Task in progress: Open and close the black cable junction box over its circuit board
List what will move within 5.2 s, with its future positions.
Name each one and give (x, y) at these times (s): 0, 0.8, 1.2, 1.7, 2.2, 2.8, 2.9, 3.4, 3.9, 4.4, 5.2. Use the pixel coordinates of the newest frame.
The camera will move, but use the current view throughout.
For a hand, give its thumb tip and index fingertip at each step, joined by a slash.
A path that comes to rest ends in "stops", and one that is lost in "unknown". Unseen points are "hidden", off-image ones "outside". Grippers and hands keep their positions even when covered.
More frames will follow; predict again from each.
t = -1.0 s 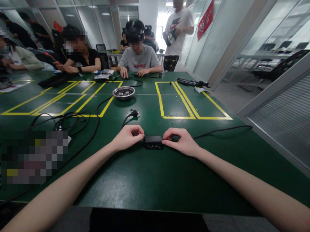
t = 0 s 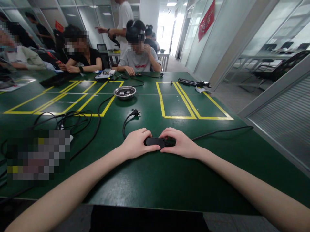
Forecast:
black junction box lid: (155, 140) (156, 142) (156, 141) (155, 141) (158, 142) (162, 142) (162, 142) (158, 140) (159, 141) (160, 143) (217, 103)
black junction box base: (155, 145) (156, 147) (156, 145) (155, 145) (159, 147) (162, 147) (162, 147) (158, 145) (159, 145) (159, 147) (216, 107)
circuit board with black power cord: (155, 143) (156, 144) (156, 143) (155, 143) (159, 144) (162, 144) (162, 144) (158, 142) (159, 143) (160, 145) (216, 105)
left hand: (159, 148)/(150, 142) (159, 153)/(148, 145) (158, 150)/(149, 145) (157, 148)/(151, 144) (158, 149)/(155, 146) (156, 147)/(162, 136) (157, 148)/(161, 136) (158, 148)/(157, 137) (158, 147)/(156, 141) (157, 146)/(160, 138) (155, 147)/(160, 141)
right hand: (160, 151)/(160, 142) (160, 150)/(162, 146) (160, 149)/(157, 143) (159, 147)/(157, 144) (158, 150)/(158, 145) (162, 135)/(167, 147) (162, 137)/(164, 144) (162, 146)/(159, 139) (162, 148)/(160, 143) (162, 150)/(164, 145) (215, 108)/(223, 108)

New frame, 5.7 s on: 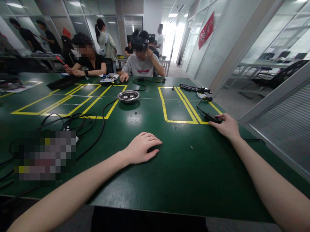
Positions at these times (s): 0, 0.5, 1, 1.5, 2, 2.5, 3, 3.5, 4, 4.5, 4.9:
black junction box lid: (212, 117) (215, 119) (218, 118) (219, 117) (209, 118) (157, 145) (159, 133) stops
black junction box base: (211, 121) (211, 123) (212, 124) (208, 120) (198, 121) (158, 173) (160, 157) (158, 145) stops
circuit board with black power cord: (212, 119) (210, 120) (211, 120) (216, 118) (208, 120) (159, 158) (162, 151) (160, 149) (159, 147) (159, 144) (157, 148)
left hand: (158, 151)/(162, 146) (157, 151)/(161, 147) (157, 151)/(161, 148) (158, 151)/(161, 149) (158, 151)/(161, 149) (159, 161)/(156, 148) (152, 151)/(156, 142) (148, 147)/(149, 148) (148, 147)/(148, 147) (147, 144)/(148, 145) (145, 148)/(146, 148)
right hand: (208, 122)/(214, 119) (217, 115)/(216, 118) (215, 117)/(217, 115) (210, 117)/(217, 116) (196, 122)/(206, 120) (161, 180)/(151, 151) (159, 160)/(156, 141) (163, 156)/(156, 142) (161, 154)/(158, 141) (172, 145)/(170, 146) (169, 148)/(168, 149)

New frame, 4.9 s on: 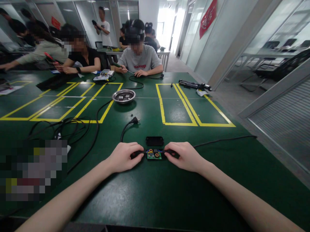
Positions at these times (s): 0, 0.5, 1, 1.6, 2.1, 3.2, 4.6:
black junction box lid: (155, 141) (155, 141) (155, 141) (155, 141) (155, 141) (154, 141) (154, 150)
left hand: (142, 155)/(143, 155) (145, 152)/(149, 151) (144, 150)/(147, 149) (144, 150)/(147, 150) (144, 151)/(145, 154) (143, 143)/(145, 142) (147, 158)/(152, 147)
right hand: (167, 155)/(166, 156) (166, 151)/(166, 156) (166, 148)/(164, 154) (165, 149)/(164, 153) (162, 148)/(165, 153) (164, 143)/(164, 144) (162, 156)/(160, 150)

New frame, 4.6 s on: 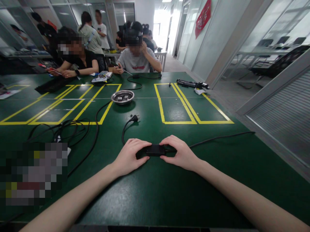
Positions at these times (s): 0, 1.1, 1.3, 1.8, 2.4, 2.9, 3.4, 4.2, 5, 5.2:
black junction box lid: (155, 149) (156, 151) (156, 152) (157, 153) (158, 153) (156, 153) (156, 155) (154, 155) (169, 127) (200, 108)
black junction box base: (155, 154) (156, 156) (156, 156) (157, 157) (158, 157) (156, 158) (156, 161) (154, 159) (168, 130) (199, 110)
circuit board with black power cord: (155, 151) (156, 153) (156, 154) (157, 155) (158, 155) (156, 155) (156, 158) (153, 157) (169, 129) (200, 109)
left hand: (148, 157)/(152, 146) (152, 157)/(152, 150) (152, 158)/(152, 150) (153, 159)/(154, 149) (155, 160)/(159, 148) (154, 159)/(155, 150) (158, 163)/(157, 146) (156, 162)/(156, 157) (149, 155)/(154, 147) (149, 156)/(155, 151)
right hand: (163, 155)/(161, 149) (159, 157)/(159, 153) (158, 158)/(156, 151) (157, 159)/(154, 152) (157, 159)/(156, 153) (158, 160)/(156, 153) (160, 165)/(156, 152) (158, 160)/(155, 157) (173, 133)/(168, 121) (203, 112)/(203, 105)

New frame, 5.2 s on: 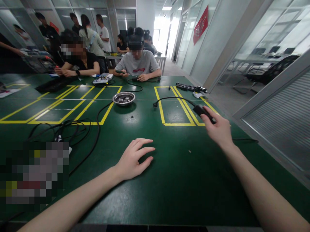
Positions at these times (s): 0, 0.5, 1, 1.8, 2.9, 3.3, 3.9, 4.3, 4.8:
black junction box lid: (199, 110) (231, 107) (215, 119) (212, 119) (220, 120) (221, 120) (193, 128) (168, 135) (154, 152)
black junction box base: (198, 113) (230, 110) (214, 122) (211, 121) (214, 123) (212, 123) (188, 137) (164, 152) (159, 180)
circuit board with black power cord: (199, 111) (231, 108) (215, 121) (212, 120) (215, 120) (217, 120) (189, 132) (167, 141) (156, 160)
left hand: (150, 156)/(155, 151) (151, 157)/(155, 154) (150, 158)/(155, 154) (151, 158)/(155, 156) (151, 159)/(155, 158) (151, 159)/(155, 158) (152, 160)/(155, 160) (153, 160)/(157, 155) (157, 175)/(155, 156)
right hand: (202, 115)/(201, 107) (230, 111)/(236, 106) (213, 122)/(220, 118) (212, 122)/(215, 118) (215, 123)/(220, 120) (214, 123)/(219, 119) unknown

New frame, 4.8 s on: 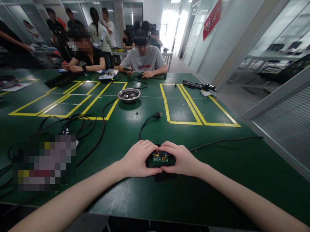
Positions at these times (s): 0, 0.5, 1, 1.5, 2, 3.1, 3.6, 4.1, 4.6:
black junction box lid: (160, 148) (157, 139) (160, 136) stops
black junction box base: (164, 177) (162, 169) (162, 158) stops
circuit board with black power cord: (160, 157) (160, 152) (159, 150) (157, 146) (158, 147) (159, 148) (158, 153) stops
left hand: (161, 171)/(159, 153) (155, 163)/(159, 148) (150, 150)/(152, 150) (149, 146)/(149, 146) (147, 148)/(149, 148) (145, 147)/(147, 148) (142, 153)/(143, 154) (143, 154)/(143, 155) (143, 155)/(143, 157)
right hand: (162, 167)/(156, 153) (161, 163)/(157, 149) (159, 156)/(160, 147) (166, 141)/(166, 141) (165, 152)/(168, 148) (173, 145)/(172, 150) (172, 149)/(171, 155) stops

